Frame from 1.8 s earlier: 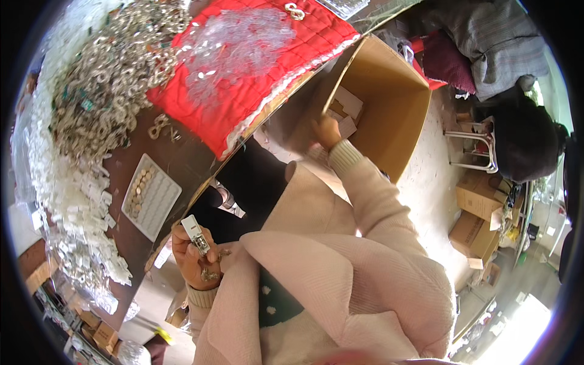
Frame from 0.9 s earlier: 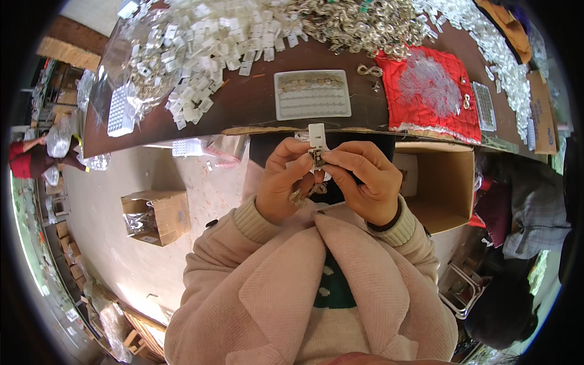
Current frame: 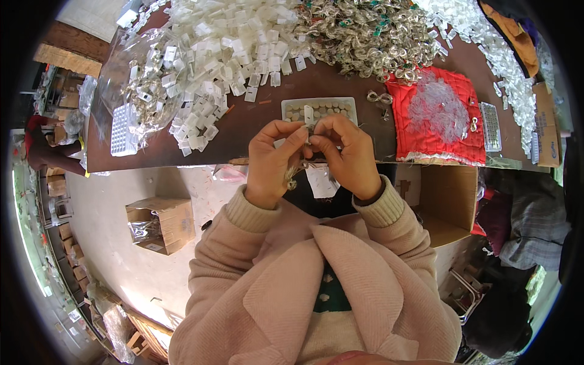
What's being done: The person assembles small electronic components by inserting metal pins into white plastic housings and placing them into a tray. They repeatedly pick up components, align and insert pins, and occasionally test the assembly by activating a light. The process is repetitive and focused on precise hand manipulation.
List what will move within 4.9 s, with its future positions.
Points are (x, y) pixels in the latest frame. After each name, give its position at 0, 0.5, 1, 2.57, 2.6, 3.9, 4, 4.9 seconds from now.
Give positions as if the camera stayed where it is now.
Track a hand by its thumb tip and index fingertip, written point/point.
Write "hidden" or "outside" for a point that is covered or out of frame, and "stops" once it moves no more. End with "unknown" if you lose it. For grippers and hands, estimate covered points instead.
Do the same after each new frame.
white plastic battery housing: (308, 120) (312, 121) (307, 117) (293, 155) (293, 156) (312, 175) (312, 175) (292, 159)
coiled LED wire string: (291, 178) (298, 171) (297, 174) (297, 203) (297, 204) (297, 210) (297, 210) (301, 194)
left hand: (302, 132)/(302, 128) (312, 131)/(307, 128) (300, 127)/(301, 125) (284, 173)/(282, 160) (284, 176)/(282, 162) (305, 190)/(300, 172) (305, 192)/(303, 173) (281, 171)/(283, 156)
right hand: (318, 137)/(319, 132) (328, 132)/(329, 123) (318, 139)/(314, 124) (317, 180)/(312, 167) (319, 180)/(314, 169) (314, 194)/(315, 186) (315, 194)/(314, 185) (326, 181)/(333, 172)

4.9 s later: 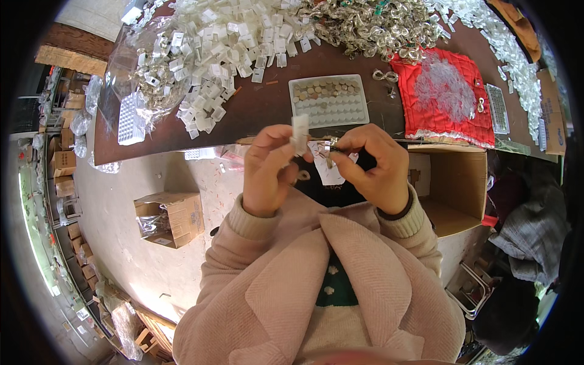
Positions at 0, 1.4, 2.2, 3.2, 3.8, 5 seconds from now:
white plastic battery housing: (300, 134) (304, 171) (299, 143) (294, 142) (293, 139) (283, 132)
coiled LED wire string: (310, 169) hidden (324, 175) (314, 159) (334, 189) (302, 174)
left hand: (289, 146)/(290, 132) (307, 188)/(295, 168) (299, 156)/(294, 143) (306, 161)/(293, 147) (303, 163)/(289, 147) (278, 145)/(279, 138)
right hand: (335, 155)/(342, 145) (322, 186)/(325, 172) (329, 155)/(328, 144) (323, 158)/(321, 146) (319, 168)/(315, 156) (344, 135)/(340, 121)

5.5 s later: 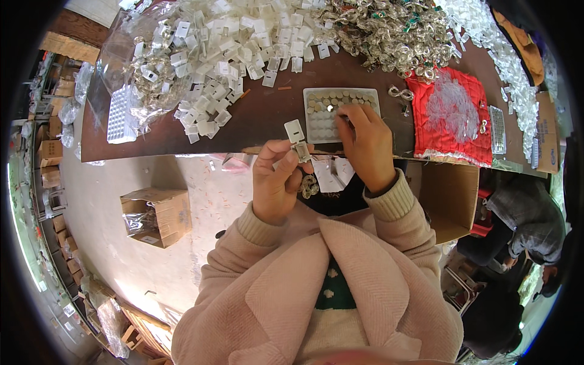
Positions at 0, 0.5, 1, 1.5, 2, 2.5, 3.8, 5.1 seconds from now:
white plastic battery housing: (297, 140) (299, 132) (307, 139) (296, 132) (294, 133) (305, 140) (323, 171) (354, 163)
coiled LED wire string: (309, 186) (309, 180) (312, 186) (310, 182) (300, 181) (303, 191) (320, 221) (346, 201)
left hand: (287, 153)/(287, 147) (290, 148)/(288, 136) (300, 156)/(298, 142) (293, 150)/(293, 141) (283, 144)/(285, 138) (292, 154)/(297, 145) (304, 168)/(325, 155) (342, 157)/(348, 146)
right hand: (342, 120)/(339, 106) (331, 134)/(329, 122) (327, 166)/(320, 146) (314, 163)/(304, 138) (327, 113)/(321, 103) (320, 154)/(314, 146) (331, 179)/(330, 173) (417, 141)/(418, 136)

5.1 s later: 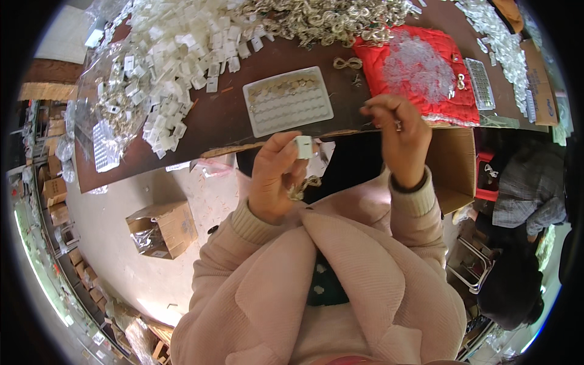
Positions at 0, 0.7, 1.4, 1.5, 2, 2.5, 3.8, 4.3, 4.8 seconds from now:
white plastic battery housing: (304, 147) (298, 165) (281, 153) (283, 158) (283, 158) (259, 174) (247, 170) hidden hidden
coiled LED wire string: (302, 188) (296, 201) (285, 187) (287, 188) (295, 199) (276, 215) (261, 205) (266, 200) (271, 195)
coiled LED wire string: (347, 63) (347, 63) (347, 63) (358, 58) (315, 149) (288, 171) (269, 159) (267, 161) (282, 158)
left hand: (288, 144)/(297, 132) (285, 158)/(288, 149) (272, 136)/(289, 133) (281, 141)/(292, 137) (311, 156)/(308, 142) (286, 181)/(282, 156) (267, 167)/(257, 150) (191, 130)/(183, 127) (182, 105)/(178, 99)
right hand: (374, 110)/(374, 104) (313, 158)/(310, 151) (371, 89)/(356, 74) (369, 86)/(359, 71) (316, 148)/(319, 142) (302, 177)/(292, 168) (287, 163)/(276, 155) (286, 159)/(278, 155) (295, 156)/(289, 152)

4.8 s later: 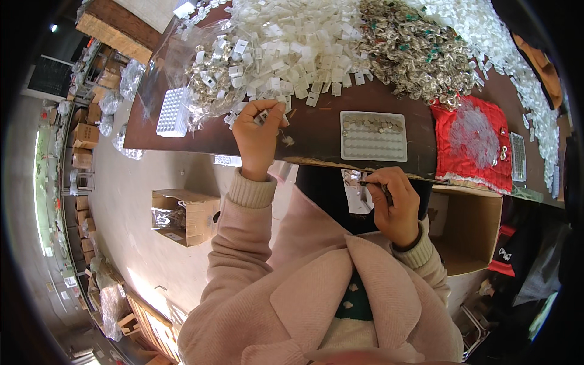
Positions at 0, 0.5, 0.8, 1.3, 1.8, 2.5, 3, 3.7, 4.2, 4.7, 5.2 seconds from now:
coiled LED wire string: (367, 182) (384, 175) (385, 187) (379, 202) (374, 202) (353, 206) (336, 188) (335, 185) (334, 185) (333, 184) (333, 192)
white plastic battery housing: (263, 117) (351, 165) (353, 166) (339, 179) (335, 170) (331, 166) (319, 155) (321, 152) stops
left hand: (281, 106)/(277, 100) (349, 162)/(350, 153) (348, 185)/(350, 166) (345, 200)/(334, 182) (341, 194)/(331, 181) (327, 190)/(320, 177) (311, 165)/(312, 160) (313, 163)/(312, 157) (314, 162)/(313, 156) (315, 163)/(313, 153) (318, 167)/(316, 156)
right hand: (373, 184)/(372, 178) (376, 179)/(375, 170) (372, 186)/(373, 176) (362, 194)/(362, 183) (357, 201)/(356, 182) (347, 197)/(349, 181) (354, 142)/(350, 129) (353, 142)/(356, 131) (359, 140)/(356, 128) (345, 147)/(342, 137) (340, 169)/(333, 151)

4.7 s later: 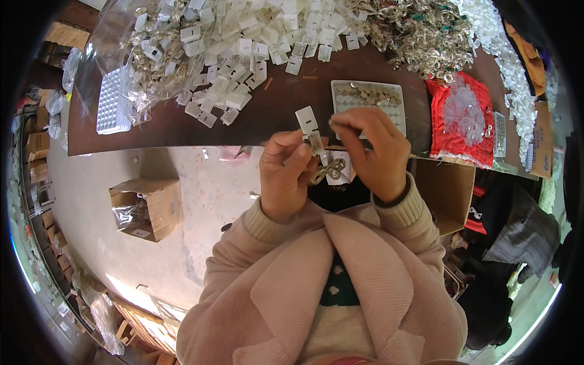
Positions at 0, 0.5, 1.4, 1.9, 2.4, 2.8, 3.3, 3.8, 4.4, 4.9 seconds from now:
coiled LED wire string: (327, 171) (327, 181) (329, 167) (329, 170) (340, 186) (338, 205) (351, 217) (358, 210) (377, 182) (370, 175)
white plastic battery housing: (310, 129) (315, 134) (303, 122) (307, 124) (331, 138) (337, 152) (347, 177) (349, 174) (357, 152) (349, 152)
left hand: (303, 147)/(299, 135) (307, 152)/(304, 138) (295, 136)/(294, 128) (299, 141)/(297, 131) (321, 152)/(324, 143) (325, 170)/(331, 162) (327, 170)/(339, 157) (329, 171)/(340, 167) (345, 152)/(346, 148) (329, 141)/(331, 142)
right hand: (341, 127)/(340, 116) (339, 157)/(335, 138) (351, 105)/(344, 88) (332, 127)/(330, 120) (348, 157)/(341, 150) (363, 175)/(356, 158) (358, 190)/(363, 182) (357, 187)/(362, 179) (379, 189)/(363, 158) (363, 176)/(361, 164)

